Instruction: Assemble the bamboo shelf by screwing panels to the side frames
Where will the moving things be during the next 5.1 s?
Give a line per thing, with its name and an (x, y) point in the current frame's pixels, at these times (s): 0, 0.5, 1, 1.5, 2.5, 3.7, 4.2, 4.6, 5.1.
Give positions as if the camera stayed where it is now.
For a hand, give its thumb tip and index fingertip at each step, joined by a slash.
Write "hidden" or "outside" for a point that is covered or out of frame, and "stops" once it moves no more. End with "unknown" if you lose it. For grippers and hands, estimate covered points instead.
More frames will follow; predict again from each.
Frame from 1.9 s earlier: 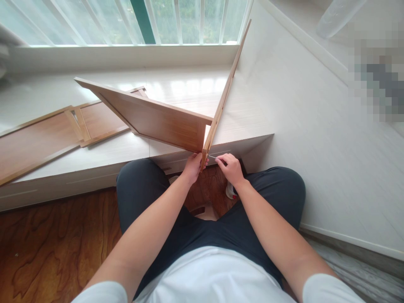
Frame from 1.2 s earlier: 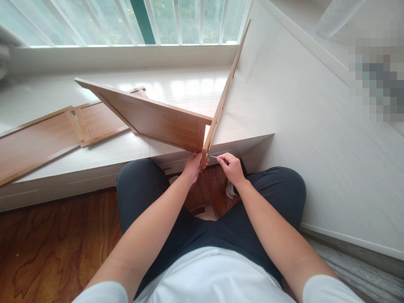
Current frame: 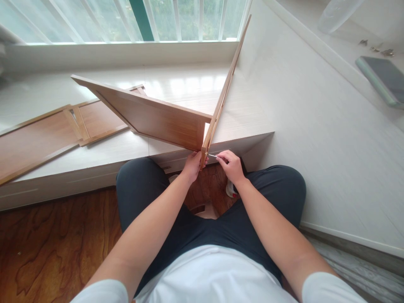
right hand: (217, 157)/(215, 159) (217, 156)/(215, 158) (216, 158)/(214, 159) (214, 158)/(213, 162) (215, 157)/(216, 167) (215, 158)/(214, 161) (215, 158)/(214, 162) (215, 157)/(215, 165) (215, 155)/(214, 168)

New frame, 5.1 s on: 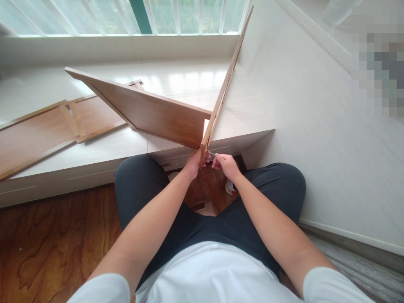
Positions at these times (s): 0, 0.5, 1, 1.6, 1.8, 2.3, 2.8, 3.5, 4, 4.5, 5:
right hand: (215, 153)/(214, 165) (215, 152)/(215, 165) (217, 151)/(219, 163) stops

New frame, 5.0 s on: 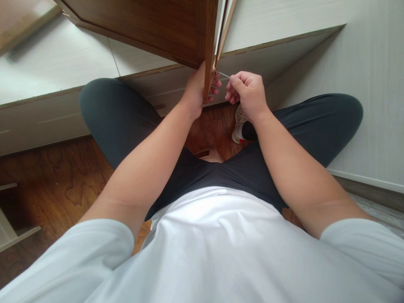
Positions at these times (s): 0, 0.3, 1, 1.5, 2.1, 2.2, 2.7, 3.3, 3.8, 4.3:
right hand: (230, 70)/(229, 90) (228, 74)/(227, 89) (228, 78)/(227, 86) (227, 79)/(227, 84) (226, 79)/(227, 85) (226, 79)/(227, 85) (226, 78)/(227, 85) (225, 73)/(224, 89) stops

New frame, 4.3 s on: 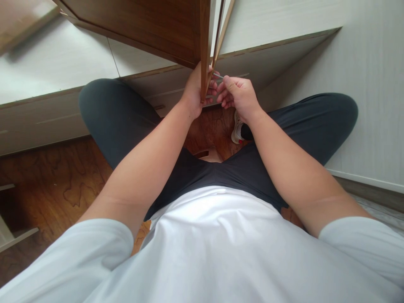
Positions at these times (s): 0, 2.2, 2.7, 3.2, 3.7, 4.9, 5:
left hand: (209, 67)/(220, 78) (166, 116)/(172, 116) (122, 157)/(142, 140) (107, 141)/(124, 119) (108, 121)/(122, 101) (106, 122)/(122, 100) (105, 121)/(122, 100)
right hand: (224, 72)/(220, 91) (326, 18)/(326, 21) (240, 38)/(240, 46) (233, 50)/(232, 58) (221, 62)/(222, 70) (223, 85)/(222, 87) (223, 85)/(222, 86)

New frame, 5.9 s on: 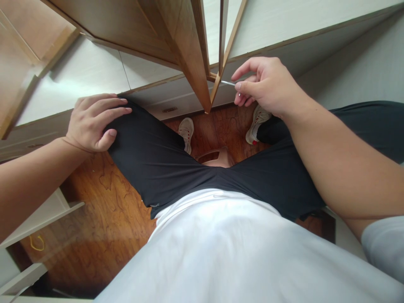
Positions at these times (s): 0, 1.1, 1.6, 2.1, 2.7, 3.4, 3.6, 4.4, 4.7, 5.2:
right hand: (236, 92)/(233, 83) (238, 102)/(231, 86) (238, 99)/(231, 86) (238, 99)/(234, 87) (238, 97)/(234, 92) (237, 97)/(234, 97) (237, 97)/(235, 98) (238, 95)/(237, 103) (237, 96)/(235, 101) (238, 96)/(236, 94)

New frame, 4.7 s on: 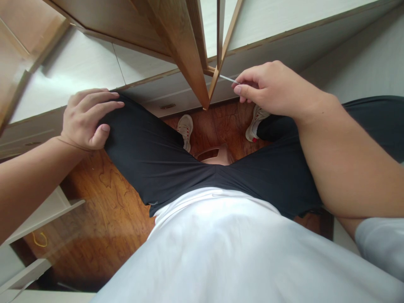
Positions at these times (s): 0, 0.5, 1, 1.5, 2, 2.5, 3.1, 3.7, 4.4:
right hand: (236, 91)/(234, 97) (237, 92)/(236, 89) (236, 95)/(235, 93) (236, 91)/(237, 96) (236, 89)/(238, 97) (237, 87)/(239, 98) (240, 84)/(239, 98) (239, 84)/(239, 98) (233, 81)/(240, 98)

